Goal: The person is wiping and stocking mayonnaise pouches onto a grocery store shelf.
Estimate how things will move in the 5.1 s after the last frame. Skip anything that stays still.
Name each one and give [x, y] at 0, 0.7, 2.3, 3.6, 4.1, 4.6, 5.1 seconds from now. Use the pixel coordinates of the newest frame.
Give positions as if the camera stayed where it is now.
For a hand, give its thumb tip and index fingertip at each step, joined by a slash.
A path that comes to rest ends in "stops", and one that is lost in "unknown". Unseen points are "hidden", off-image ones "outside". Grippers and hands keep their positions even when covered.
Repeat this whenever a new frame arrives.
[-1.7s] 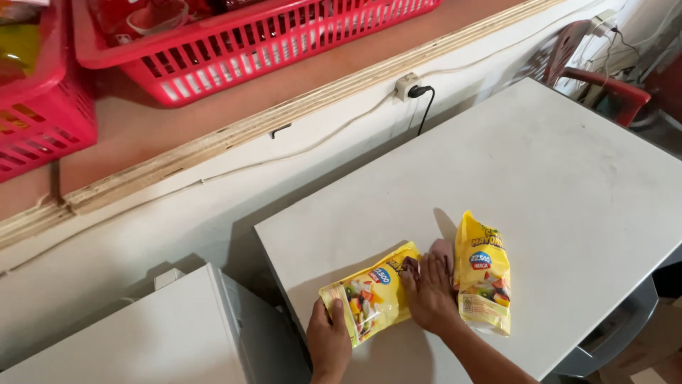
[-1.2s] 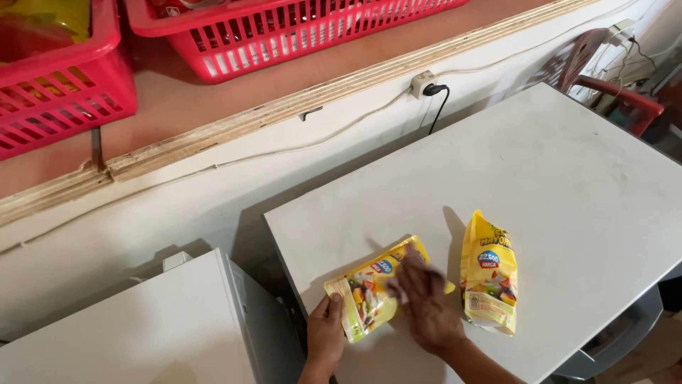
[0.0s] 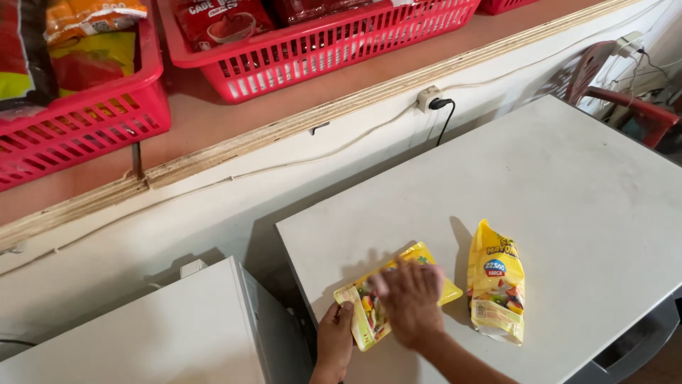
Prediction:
yellow sweet mayonnaise pouch: [392, 297] [402, 295] outside hidden hidden hidden outside
pink wiping cloth: [405, 279] [445, 274] hidden hidden outside outside outside
left hand: [348, 303]/[354, 301] [352, 307]/[356, 299] outside unknown
right hand: [386, 297]/[386, 268] [434, 251]/[433, 262] unknown

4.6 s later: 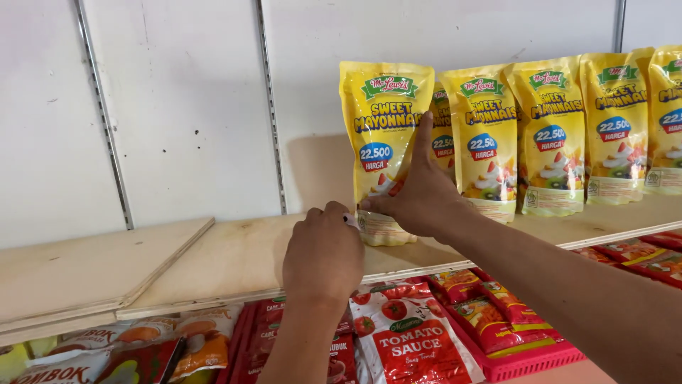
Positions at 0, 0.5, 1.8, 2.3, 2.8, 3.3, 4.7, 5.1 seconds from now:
yellow sweet mayonnaise pouch: [386, 153] [366, 152] [360, 152] [364, 152] [360, 150] [365, 147] hidden hidden
pink wiping cloth: [351, 221] [352, 222] [351, 222] [354, 225] [351, 223] [349, 218] outside outside
left hand: [347, 224]/[340, 224] [347, 231]/[335, 226] [346, 226]/[336, 227] [351, 231]/[345, 221] [349, 228]/[342, 221] [352, 219]/[343, 205] unknown
right hand: [364, 206]/[438, 113] [350, 196]/[411, 123] [348, 189]/[391, 120] [352, 189]/[392, 119] [349, 194]/[383, 123] [358, 203]/[385, 134] outside outside

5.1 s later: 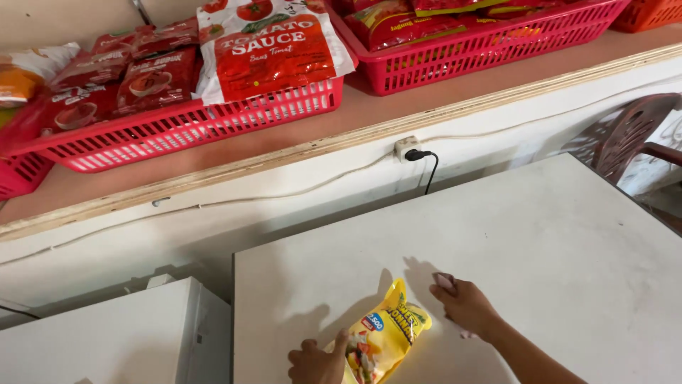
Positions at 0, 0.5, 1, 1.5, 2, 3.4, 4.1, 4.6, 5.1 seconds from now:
yellow sweet mayonnaise pouch: [384, 335] [365, 325] [372, 334] [374, 336] [371, 331] [365, 335] [376, 336] [380, 328] [389, 325]
pink wiping cloth: [448, 288] [413, 290] [371, 306] [408, 297] [434, 309] [414, 315] [403, 279] [438, 263] [449, 261]
left hand: [349, 336]/[314, 344] [324, 327]/[321, 347] [324, 331]/[338, 335] [320, 337]/[340, 333] [321, 340]/[337, 339] [324, 360]/[329, 343] [320, 339]/[332, 342] [337, 347]/[350, 355] [348, 350]/[353, 360]
right hand: [433, 290]/[442, 301] [405, 295]/[405, 296] [374, 315]/[371, 293] [364, 323]/[361, 299] [404, 338]/[417, 314] [377, 324]/[380, 300] [398, 283]/[395, 282] [429, 290]/[423, 276] [436, 286]/[432, 269]

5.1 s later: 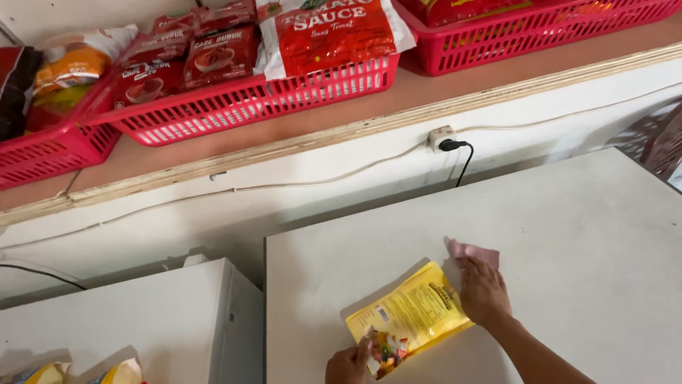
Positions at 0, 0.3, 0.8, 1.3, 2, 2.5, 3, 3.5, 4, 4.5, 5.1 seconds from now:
yellow sweet mayonnaise pouch: [410, 317] [402, 313] [374, 300] [357, 296] [392, 259] hidden hidden outside outside outside outside
pink wiping cloth: [475, 256] [444, 276] [417, 302] [428, 331] [449, 257] outside outside outside outside outside outside
left hand: [368, 338]/[372, 349] [364, 331]/[371, 338] [336, 324]/[315, 309] [372, 322]/[359, 293] [393, 302]/[398, 251] unknown
right hand: [461, 280]/[457, 264] [443, 280]/[452, 284] [411, 265]/[402, 273] [401, 297]/[410, 293] [405, 295]/[413, 250] outside unknown

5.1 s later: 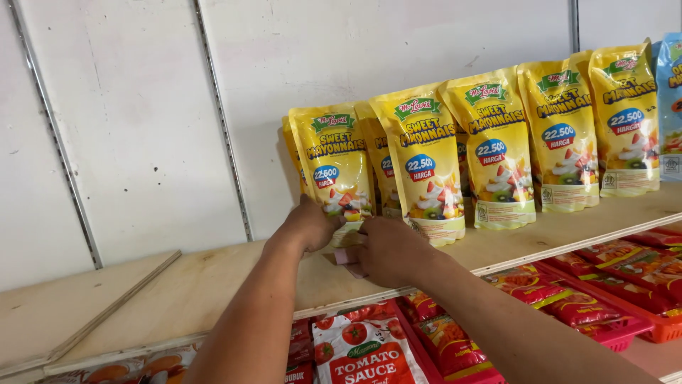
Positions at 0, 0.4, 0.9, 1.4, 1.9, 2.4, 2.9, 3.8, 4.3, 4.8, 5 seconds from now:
pink wiping cloth: [346, 257] [375, 237] outside outside outside outside hidden hidden hidden hidden hidden
red and yellow Mamayo pouch: hidden hidden hidden outside outside outside outside outside outside outside [509, 321]
left hand: [345, 221]/[318, 203] [359, 259]/[344, 233] outside outside outside outside outside outside unknown
right hand: [351, 256]/[366, 243] [382, 248]/[374, 225] outside outside outside outside outside outside outside [498, 350]/[462, 340] [462, 183]/[445, 203]

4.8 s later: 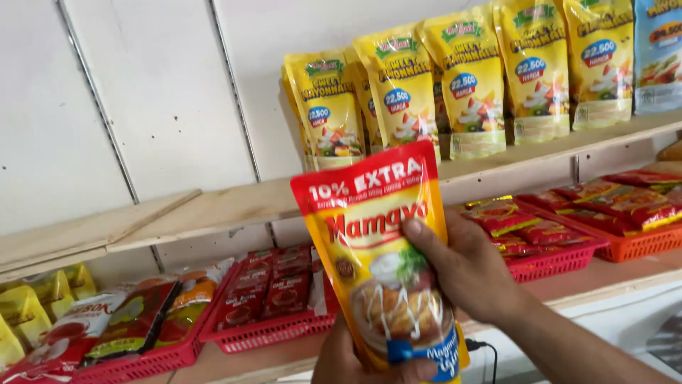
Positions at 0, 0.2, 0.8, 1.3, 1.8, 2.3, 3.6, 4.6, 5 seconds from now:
pink wiping cloth: hidden hidden [383, 130] hidden hidden hidden hidden outside outside
red and yellow Mamayo pouch: [386, 272] [351, 152] [322, 107] [320, 101] [336, 98] [340, 95] [337, 91] hidden hidden
left hand: [424, 344]/[403, 263] [397, 235]/[370, 187] [353, 152]/[342, 120] [346, 139]/[331, 117] [357, 143]/[347, 117] [348, 167]/[327, 144] [355, 169]/[331, 147] outside outside
right hand: [408, 226]/[392, 228] [372, 96]/[374, 119] [340, 72]/[357, 72] [359, 179]/[373, 178] [356, 181]/[375, 168] [359, 179]/[377, 172] [365, 172]/[379, 166] outside outside

